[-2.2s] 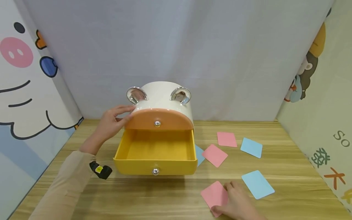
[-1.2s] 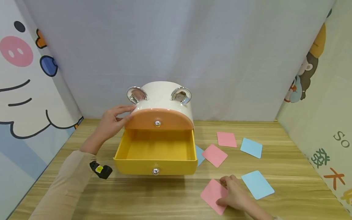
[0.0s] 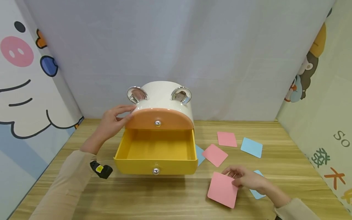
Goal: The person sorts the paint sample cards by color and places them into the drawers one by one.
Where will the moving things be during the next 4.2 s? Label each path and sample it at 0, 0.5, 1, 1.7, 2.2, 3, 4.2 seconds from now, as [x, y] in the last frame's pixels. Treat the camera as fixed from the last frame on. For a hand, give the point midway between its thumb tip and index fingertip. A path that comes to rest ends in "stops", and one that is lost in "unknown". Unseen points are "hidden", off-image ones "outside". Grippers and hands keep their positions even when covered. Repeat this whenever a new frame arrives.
pink paint sample card: [223, 189] [224, 155] [196, 134] [178, 145] [177, 149] [175, 155] [175, 155]
right hand: [222, 175] [223, 143] [199, 124] [181, 134] [178, 139] [208, 133] [212, 151]

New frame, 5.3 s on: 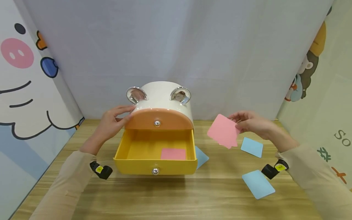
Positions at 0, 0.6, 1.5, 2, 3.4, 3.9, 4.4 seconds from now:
pink paint sample card: [223, 131] [184, 133] [154, 149] [150, 150] [151, 154] stops
pink paint sample card: [231, 144] [231, 144] [231, 144] [231, 144] [231, 144] [227, 138] [226, 138]
right hand: [226, 123] [187, 121] [158, 138] [156, 140] [225, 126] [221, 139] [220, 140]

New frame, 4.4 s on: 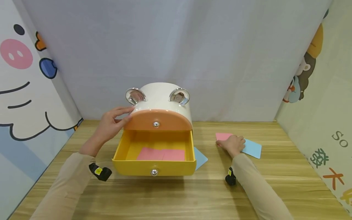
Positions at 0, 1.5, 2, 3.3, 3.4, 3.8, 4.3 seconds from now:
pink paint sample card: [224, 139] [218, 126] [198, 133] [167, 153] stops
right hand: [219, 141] [218, 126] [196, 133] [174, 140] [175, 139] [177, 147] [165, 169]

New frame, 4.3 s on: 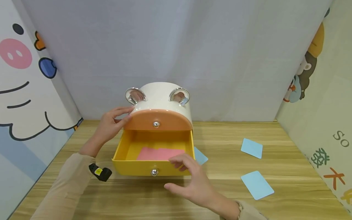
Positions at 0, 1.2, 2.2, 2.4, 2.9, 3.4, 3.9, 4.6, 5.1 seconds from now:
yellow drawer with silver knob: [155, 156] [155, 155] [155, 149] [156, 148] [158, 141] [158, 137] stops
right hand: [165, 169] [153, 169] [153, 158] [153, 155] [157, 143] [157, 140] [159, 144] [159, 152] [159, 150]

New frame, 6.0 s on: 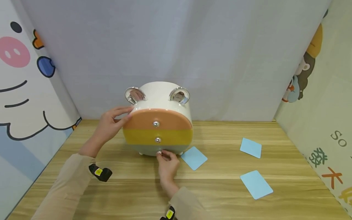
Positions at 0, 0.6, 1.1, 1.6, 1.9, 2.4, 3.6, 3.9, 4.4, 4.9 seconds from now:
gray-green drawer with silver knob: [158, 150] [158, 151] [159, 154] [158, 154] [159, 154] [158, 156] [157, 164] stops
right hand: [159, 150] [158, 150] [158, 155] [157, 157] [157, 156] [157, 160] [156, 175] [162, 175] [190, 170] [198, 154]

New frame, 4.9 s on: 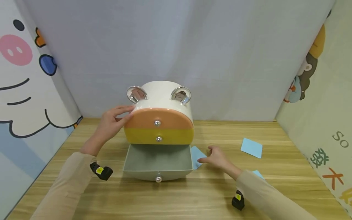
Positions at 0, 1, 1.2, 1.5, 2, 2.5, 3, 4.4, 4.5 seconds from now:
blue paint sample card: [196, 156] [196, 155] [197, 155] [201, 155] [213, 144] [200, 149] [177, 153] [163, 163] [163, 163]
right hand: [199, 153] [194, 155] [196, 151] [206, 148] [218, 138] [205, 141] [185, 144] [179, 148] [182, 146]

